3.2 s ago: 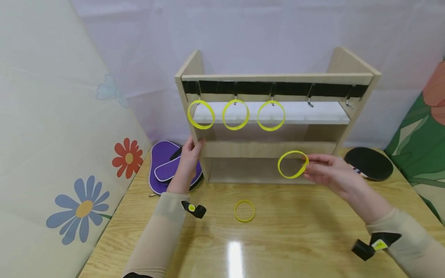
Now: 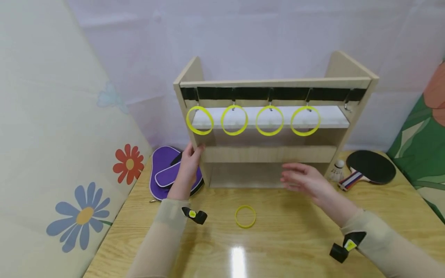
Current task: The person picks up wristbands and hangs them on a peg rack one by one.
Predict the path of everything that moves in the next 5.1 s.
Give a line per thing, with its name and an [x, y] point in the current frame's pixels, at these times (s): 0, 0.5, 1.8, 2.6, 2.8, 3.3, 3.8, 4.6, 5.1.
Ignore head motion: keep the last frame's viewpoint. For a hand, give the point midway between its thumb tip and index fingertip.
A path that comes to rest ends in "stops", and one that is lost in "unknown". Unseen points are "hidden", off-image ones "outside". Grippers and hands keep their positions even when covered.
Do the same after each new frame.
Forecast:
yellow silicone wristband: [245, 216] [245, 216] [245, 216] [244, 217] [245, 217] [250, 218] [267, 204] [302, 175] [334, 146]
right hand: [267, 170] [251, 186] [240, 202] [236, 207] [237, 209] [243, 207] [258, 195] [298, 169] [332, 145]

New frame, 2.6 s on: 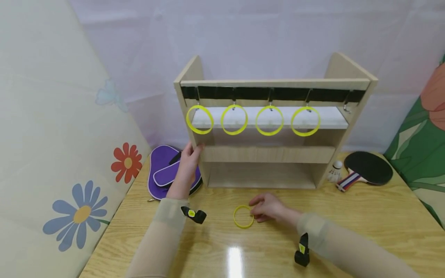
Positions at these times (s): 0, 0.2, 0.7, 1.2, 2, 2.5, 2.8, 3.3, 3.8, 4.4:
yellow silicone wristband: [243, 217] [244, 217] [249, 218] [265, 203] [301, 175] [334, 147] [346, 127] [347, 122] [342, 123] [342, 123]
right hand: [235, 207] [235, 208] [241, 207] [257, 195] [297, 169] [331, 145] [345, 129] [345, 126] [337, 127] [329, 141]

